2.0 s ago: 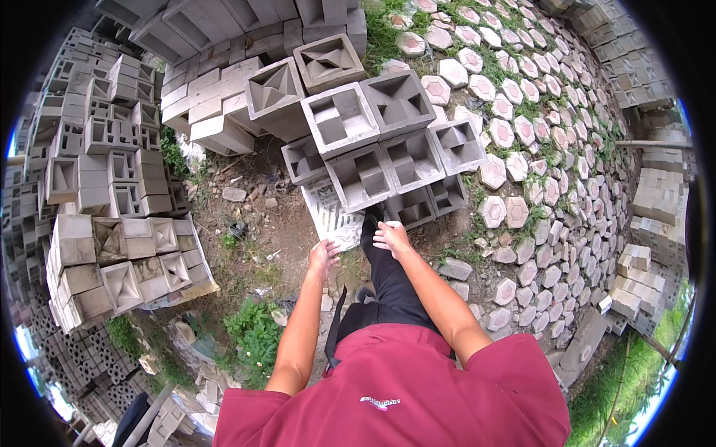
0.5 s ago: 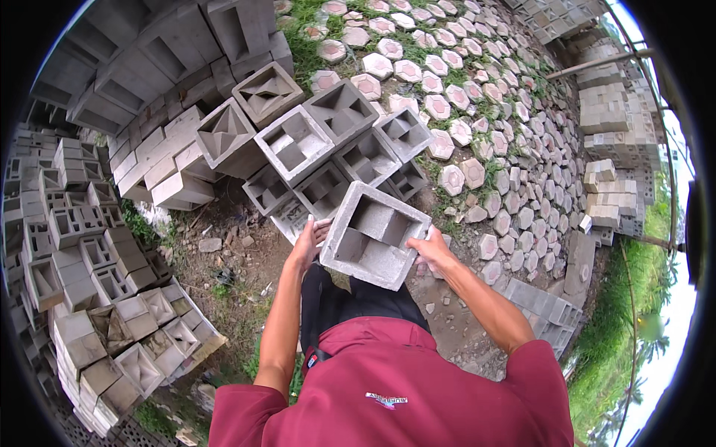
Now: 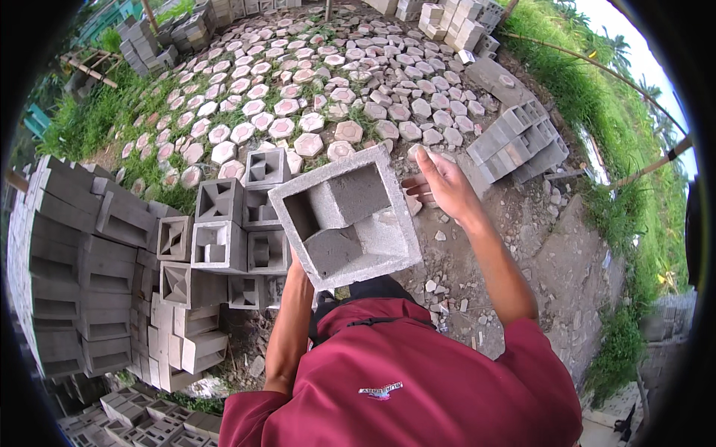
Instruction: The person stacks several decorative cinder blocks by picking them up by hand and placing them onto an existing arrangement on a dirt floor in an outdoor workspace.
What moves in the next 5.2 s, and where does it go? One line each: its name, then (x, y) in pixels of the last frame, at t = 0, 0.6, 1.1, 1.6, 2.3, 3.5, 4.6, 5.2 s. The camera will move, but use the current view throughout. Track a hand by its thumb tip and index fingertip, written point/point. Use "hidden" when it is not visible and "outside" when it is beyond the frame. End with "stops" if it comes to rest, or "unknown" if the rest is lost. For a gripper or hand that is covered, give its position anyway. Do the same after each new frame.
grey decorative cinder block: (345, 218) (478, 251) (519, 267) (540, 211) (561, 178) (541, 142) (528, 144) (526, 145)
left hand: (300, 218)/(320, 210) (450, 213)/(459, 227) (515, 226)/(512, 246) (530, 180)/(531, 195) (545, 160)/(549, 168) (524, 132)/(530, 138) (516, 136)/(519, 137) (513, 138)/(512, 143)
right hand: (420, 168)/(413, 164) (506, 271)/(492, 259) (531, 302)/(521, 288) (555, 239)/(545, 228) (578, 191)/(569, 187) (549, 151)/(548, 153) (535, 152)/(533, 154) (537, 149)/(534, 153)

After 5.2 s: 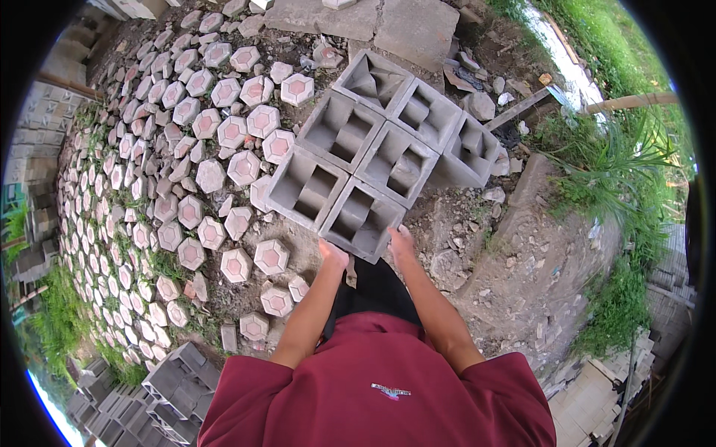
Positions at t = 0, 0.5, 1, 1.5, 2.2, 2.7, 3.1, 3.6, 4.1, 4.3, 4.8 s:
grey decorative cinder block: (361, 220) (313, 291) stops
left hand: (319, 232)/(331, 225) (302, 235)/(313, 227) (342, 323)/(348, 313) (343, 371)/(347, 359) (343, 436)/(339, 428) (322, 441)/(318, 435) outside/(276, 446) outside outside outside outside
right hand: (386, 228)/(388, 224) (376, 243)/(372, 239) (400, 281)/(396, 281) (374, 318)/(372, 319) (325, 415)/(326, 412) (293, 428)/(294, 424) (252, 435)/(253, 432) (239, 436)/(241, 433) outside outside outside

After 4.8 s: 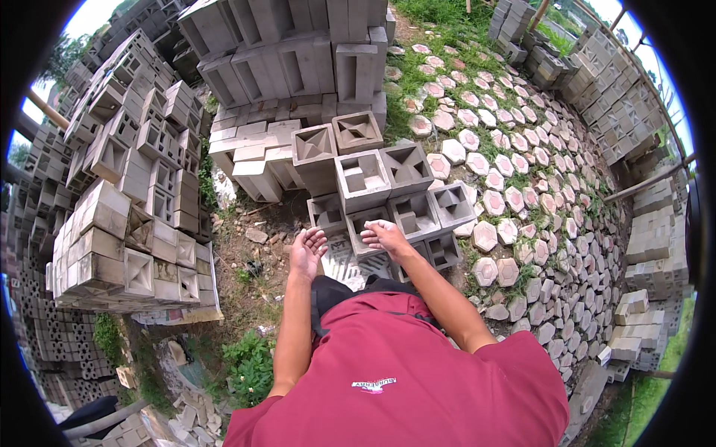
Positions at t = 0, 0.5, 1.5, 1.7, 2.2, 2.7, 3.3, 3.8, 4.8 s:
pale grey decorative cinder block: (362, 177) (362, 177) (363, 189) (360, 184) (341, 231) (351, 323) (358, 401) (420, 429) outside
left hand: (303, 230)/(316, 229) (322, 193)/(331, 198) (362, 164)/(360, 159) (362, 162)/(358, 159) (351, 195)/(349, 213) (398, 289)/(389, 312) (407, 383)/(392, 396) (463, 411)/(448, 418) (527, 442)/(515, 446)
right hand: (369, 223)/(366, 229) (378, 201)/(371, 210) (355, 201)/(372, 216) (353, 198)/(371, 212) (334, 255)/(342, 262) (344, 379)/(345, 371) (344, 429)/(351, 416) outside/(408, 440) outside

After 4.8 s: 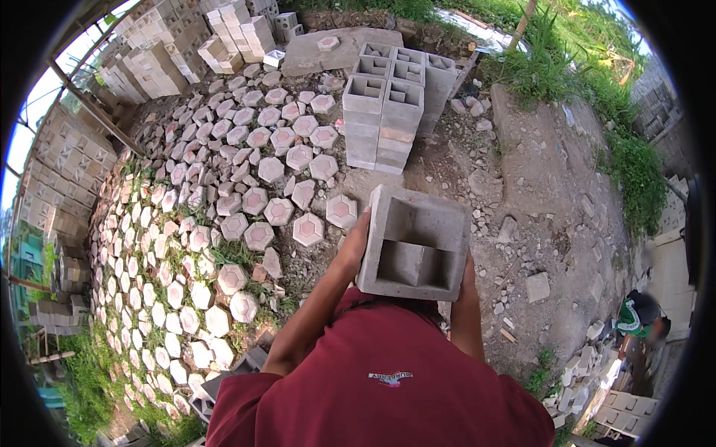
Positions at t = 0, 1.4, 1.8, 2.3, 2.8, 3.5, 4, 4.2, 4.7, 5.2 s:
pale grey decorative cinder block: (415, 244) (321, 156) (318, 160) (317, 159) (320, 160) stops
small stone: hidden hidden hidden (330, 181) (330, 181) (330, 182) (345, 181) (359, 182) (347, 168) (347, 185)
left hand: (366, 212)/(386, 217) (300, 153)/(310, 160) (299, 159)/(309, 165) (298, 156)/(307, 160) (304, 156)/(309, 159) (320, 161)/(326, 152) (335, 167)/(339, 164) (334, 170)/(338, 167) stops
right hand: (463, 242)/(443, 237) (352, 158)/(343, 173) (336, 157)/(333, 168) (330, 154)/(329, 161) (332, 155)/(331, 159) (328, 187)/(333, 180) (346, 185)/(348, 180) (358, 187)/(362, 181) (347, 175)/(348, 166) (345, 193)/(348, 186)

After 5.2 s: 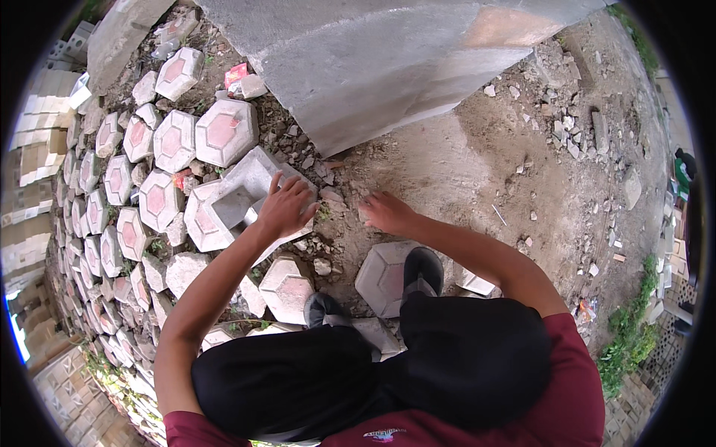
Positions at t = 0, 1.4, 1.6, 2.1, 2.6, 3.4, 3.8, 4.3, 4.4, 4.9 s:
small stone: (365, 210) (393, 209) (385, 179) (371, 213) (366, 220) (347, 197) (356, 167) (427, 225) (417, 216) (389, 170)
right hand: (370, 225)/(364, 205) (405, 219)/(396, 197) (396, 197)/(384, 178) (380, 226)/(372, 205) (379, 229)/(368, 211) (359, 210)/(351, 191) (361, 181)/(362, 159) (436, 237)/(429, 215) (425, 229)/(419, 206) (389, 178)/(397, 154)

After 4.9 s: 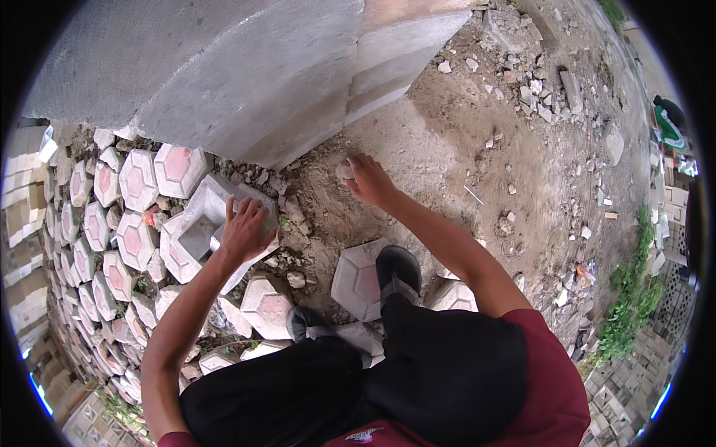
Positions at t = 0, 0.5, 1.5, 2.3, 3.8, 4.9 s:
pale grey decorative cinder block: (216, 227) (216, 227) (216, 227) (216, 227) (216, 227) (233, 232)
small stone: (345, 171) (388, 164) (351, 168) (319, 183) (350, 205) (355, 202)
left hand: (274, 230)/(267, 211) (277, 229)/(267, 211) (280, 227)/(267, 208) (277, 230)/(267, 210) (227, 217)/(210, 195) (227, 262)/(224, 265)
right hand: (348, 179)/(351, 153) (389, 175)/(400, 149) (349, 182)/(358, 154) (327, 193)/(321, 167) (341, 216)/(346, 180) (274, 223)/(276, 207)

